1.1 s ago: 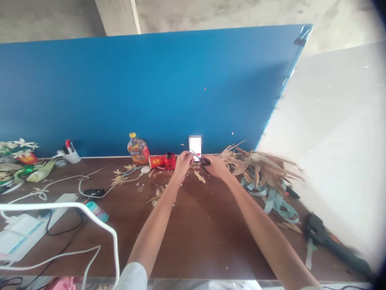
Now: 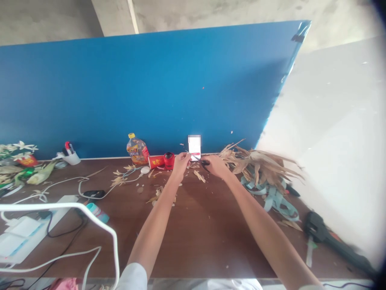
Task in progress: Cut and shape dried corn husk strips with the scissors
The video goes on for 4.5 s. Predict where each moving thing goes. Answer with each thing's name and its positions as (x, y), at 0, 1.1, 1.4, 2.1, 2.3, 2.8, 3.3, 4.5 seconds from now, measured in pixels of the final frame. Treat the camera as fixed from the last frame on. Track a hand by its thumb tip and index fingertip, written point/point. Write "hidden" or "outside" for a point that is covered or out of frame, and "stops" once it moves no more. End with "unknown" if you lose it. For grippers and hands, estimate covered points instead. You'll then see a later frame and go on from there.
left hand: (192, 155)/(192, 156) (197, 160)/(198, 161) (197, 161)/(198, 162) (193, 157)/(196, 158) (192, 156)/(194, 157) (191, 154)/(193, 156) stops

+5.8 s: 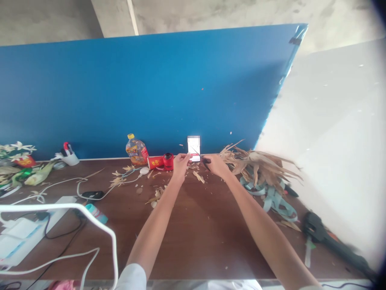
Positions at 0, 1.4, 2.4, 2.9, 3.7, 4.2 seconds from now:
small dried corn husk piece: (189, 156) (190, 156) (188, 155) (189, 157) (195, 159) (196, 161)
left hand: (191, 154)/(190, 156) (192, 156)/(191, 157) (190, 152)/(189, 153) (191, 154)/(191, 155) (200, 158)/(199, 160) (201, 161)/(200, 162)
right hand: (206, 163)/(204, 167) (203, 165)/(198, 163) (206, 164)/(203, 167) (203, 165)/(198, 162) (202, 161)/(199, 154) (205, 161)/(202, 148)

